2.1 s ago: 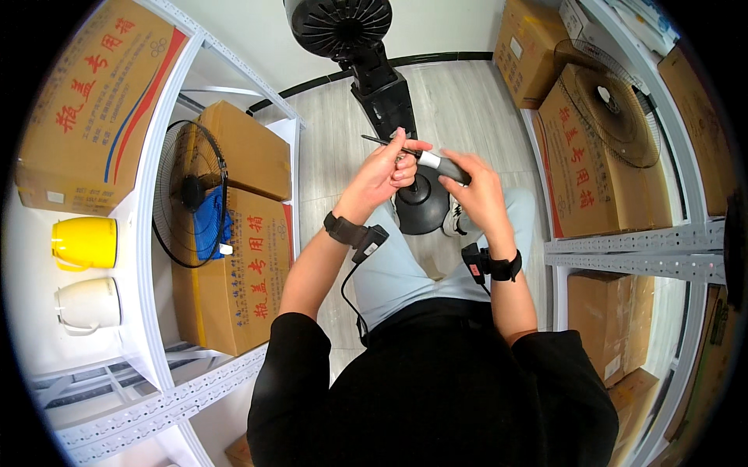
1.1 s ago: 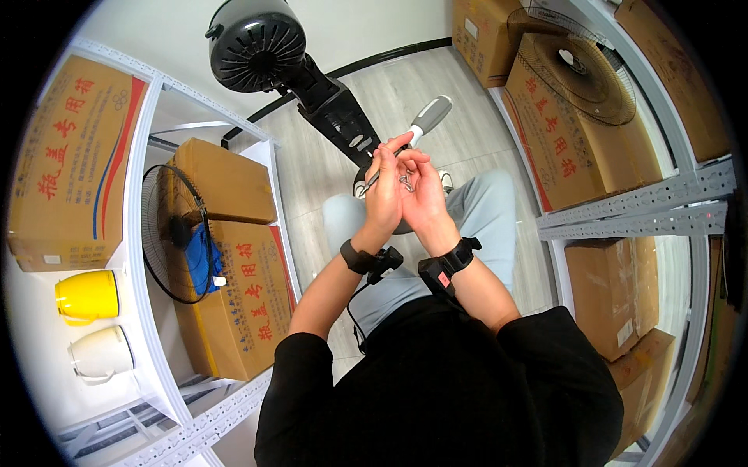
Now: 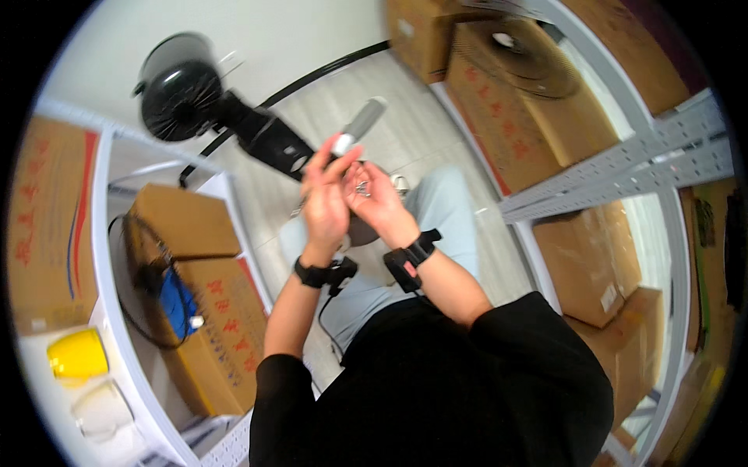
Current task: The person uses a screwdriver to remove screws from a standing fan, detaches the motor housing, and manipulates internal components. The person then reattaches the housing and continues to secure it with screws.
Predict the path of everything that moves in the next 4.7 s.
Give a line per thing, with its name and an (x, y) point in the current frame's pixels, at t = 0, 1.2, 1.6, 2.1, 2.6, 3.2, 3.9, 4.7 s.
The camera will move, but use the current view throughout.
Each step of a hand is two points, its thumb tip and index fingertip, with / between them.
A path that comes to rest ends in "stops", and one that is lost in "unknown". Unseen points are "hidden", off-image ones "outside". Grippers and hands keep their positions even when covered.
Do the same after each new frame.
grey-handled screwdriver: (344, 142) (361, 151) (365, 146) (365, 150) (374, 164) (380, 167) (382, 165) (383, 181)
bunch of small screws: (362, 188) hidden hidden (555, 131) hidden hidden hidden hidden
black fan control panel housing: hidden hidden hidden hidden hidden (265, 144) (278, 144) (241, 225)
left hand: (305, 169)/(329, 139) (322, 155)/(345, 143) (327, 150)/(347, 137) (326, 152)/(347, 140) (340, 156)/(366, 156) (239, 165)/(237, 148) (270, 135)/(286, 123) (198, 232)/(218, 201)
right hand: (367, 162)/(358, 164) (552, 118)/(556, 124) (557, 119)/(561, 120) (570, 122)/(569, 120) (405, 172)/(394, 139) (360, 178)/(365, 181) (364, 174)/(369, 180) (365, 193)/(371, 193)

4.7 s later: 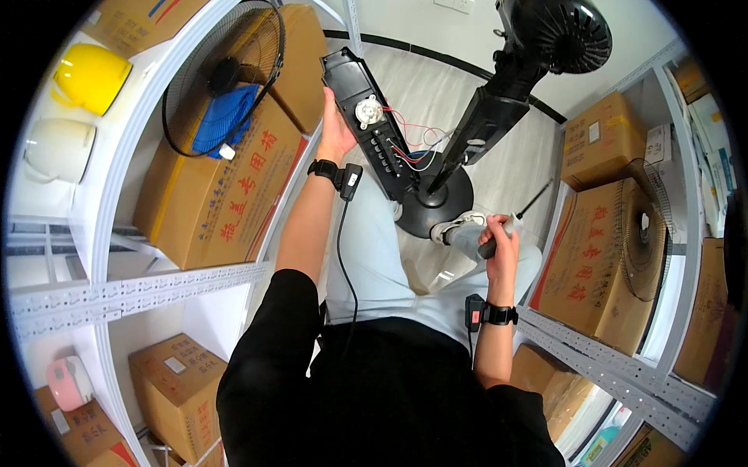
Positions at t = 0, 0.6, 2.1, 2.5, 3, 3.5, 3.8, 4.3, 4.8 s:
grey-handled screwdriver: (511, 224) (451, 223) (469, 207) (469, 206) (464, 198) (464, 185) (458, 181) (456, 178) (453, 175)
black fan control panel housing: (369, 124) (410, 175) (428, 160) (428, 161) (426, 163) (427, 168) stops
black push-button switch block: (387, 156) (415, 202) (436, 199) stops
left hand: (325, 86)/(368, 84) (380, 114)/(417, 127) (439, 182)/(429, 152) (439, 182)/(427, 153) (438, 181)/(428, 156) (437, 181)/(429, 160) (439, 183)/(433, 161) stops
right hand: (491, 217)/(492, 221) (435, 233)/(436, 230) (478, 230)/(485, 211) (478, 224)/(484, 210) (483, 208)/(489, 202) (490, 197)/(499, 188) (474, 187)/(483, 175) (467, 182)/(480, 164) (461, 177)/(478, 169)

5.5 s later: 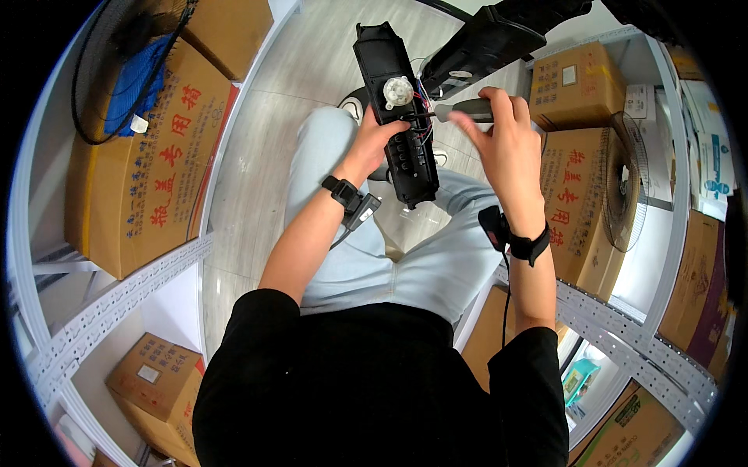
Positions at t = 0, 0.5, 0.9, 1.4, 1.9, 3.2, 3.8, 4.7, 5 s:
grey-handled screwdriver: (445, 112) (444, 113) (445, 117) (446, 117) (474, 127) (439, 126) (426, 106) (446, 138) (435, 135)
black push-button switch block: (408, 149) (411, 151) (410, 151) (410, 152) (404, 152) (412, 155) (409, 153) (404, 143) (398, 138)
right hand: (469, 125)/(485, 99) (456, 122)/(473, 98) (460, 127)/(475, 98) (468, 125)/(482, 103) (499, 137)/(520, 130) (414, 121)/(415, 101) (401, 106)/(409, 93) (430, 148)/(437, 137) (417, 147)/(427, 138)

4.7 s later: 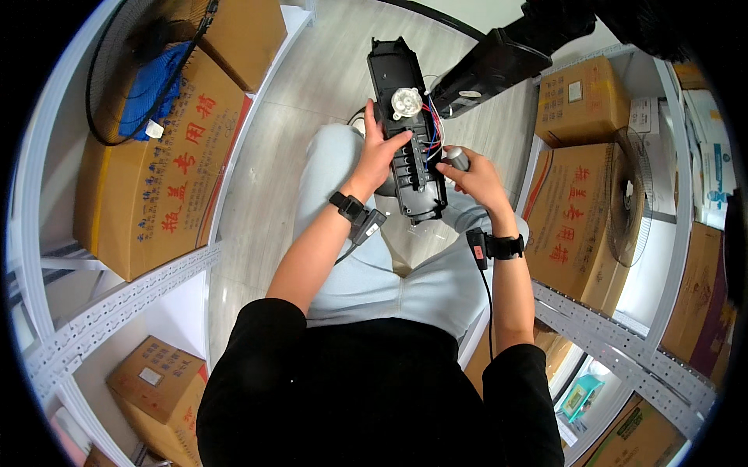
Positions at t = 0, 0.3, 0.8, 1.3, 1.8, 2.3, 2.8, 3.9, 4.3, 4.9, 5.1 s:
grey-handled screwdriver: (453, 156) (443, 153) (498, 193) (460, 195) (451, 189) stops
left hand: (407, 132)/(373, 100) (408, 132)/(397, 111) stops
right hand: (438, 167)/(445, 155) (425, 165)/(435, 156) (513, 193)/(525, 189) (474, 201)/(485, 195) (462, 201)/(487, 185) (471, 206)/(481, 191) (473, 204)/(487, 185) (469, 200)/(479, 181) (471, 200)/(487, 177) stops

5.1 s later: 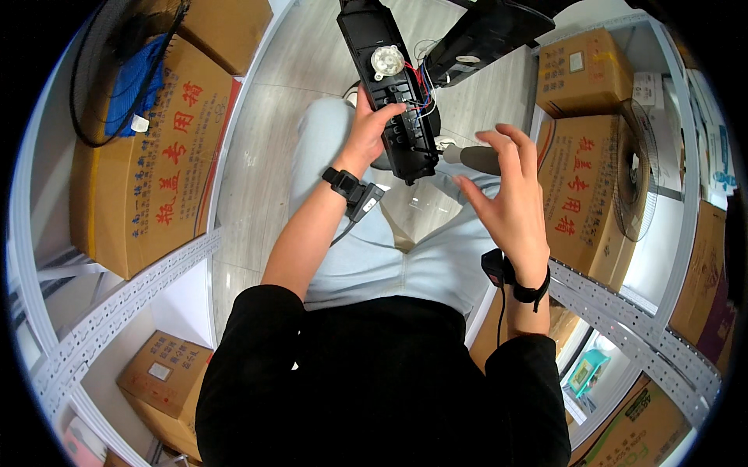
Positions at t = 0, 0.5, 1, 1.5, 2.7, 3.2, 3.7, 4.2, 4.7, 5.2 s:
grey-handled screwdriver: (453, 154) (455, 151) (472, 146) (451, 160) (427, 48) (448, 140) (428, 134) (473, 130) (447, 135) (501, 149)
black fan control panel housing: (389, 90) (389, 89) (389, 91) (379, 85) (394, 91) (391, 89) (380, 88) (368, 94) (373, 104) (377, 109)
black push-button switch block: (403, 121) (403, 122) (403, 122) (399, 120) (414, 123) (403, 123) (397, 115) (437, 113) (426, 132) (403, 36)
left hand: (403, 106)/(387, 80) (403, 105)/(387, 79) (403, 105)/(387, 79) (398, 101)/(377, 77) (410, 114)/(393, 80) (406, 108)/(388, 82) (385, 93)/(377, 80) (341, 81)/(359, 82) (346, 79)/(374, 80) (354, 79)/(380, 78)
right hand: (474, 168)/(488, 141) (475, 166)/(487, 141) (498, 166)/(530, 137) (413, 148)/(432, 145) (388, 37)/(395, 31) (416, 135)/(433, 126) (408, 133)/(422, 124) (457, 128)/(463, 122) (438, 138)/(443, 125) (535, 116)/(537, 107)

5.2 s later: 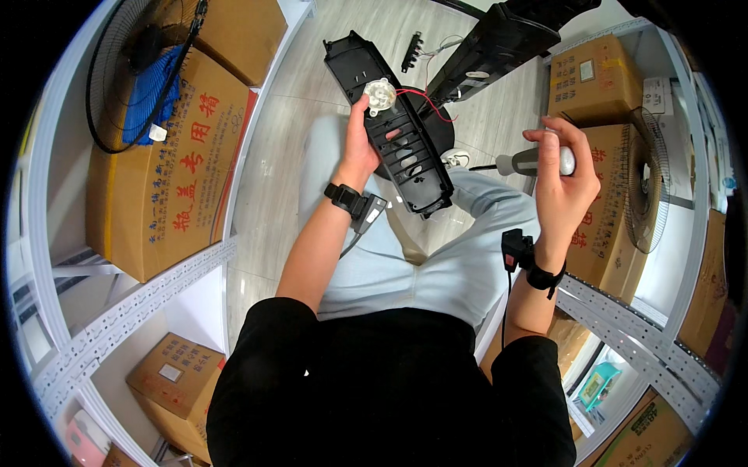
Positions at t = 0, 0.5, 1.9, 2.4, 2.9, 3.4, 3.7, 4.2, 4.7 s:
grey-handled screwdriver: (506, 165) (430, 133) (432, 122) (423, 117) (432, 117) (422, 115) (426, 114) (438, 114) (465, 107)
black fan control panel housing: (388, 124) (397, 121) (402, 123) (400, 124) (402, 125) (401, 125) (403, 126) (406, 129) (408, 129)
left hand: (365, 94)/(390, 94) (378, 99)/(396, 99) (392, 105)/(392, 95) stops
right hand: (539, 132)/(541, 122) (458, 138)/(472, 136) (461, 133)/(468, 113) (442, 126)/(458, 96) (456, 124)/(470, 95) (442, 127)/(457, 90) (447, 121)/(465, 91) (469, 125)/(483, 101) (495, 122)/(519, 103)

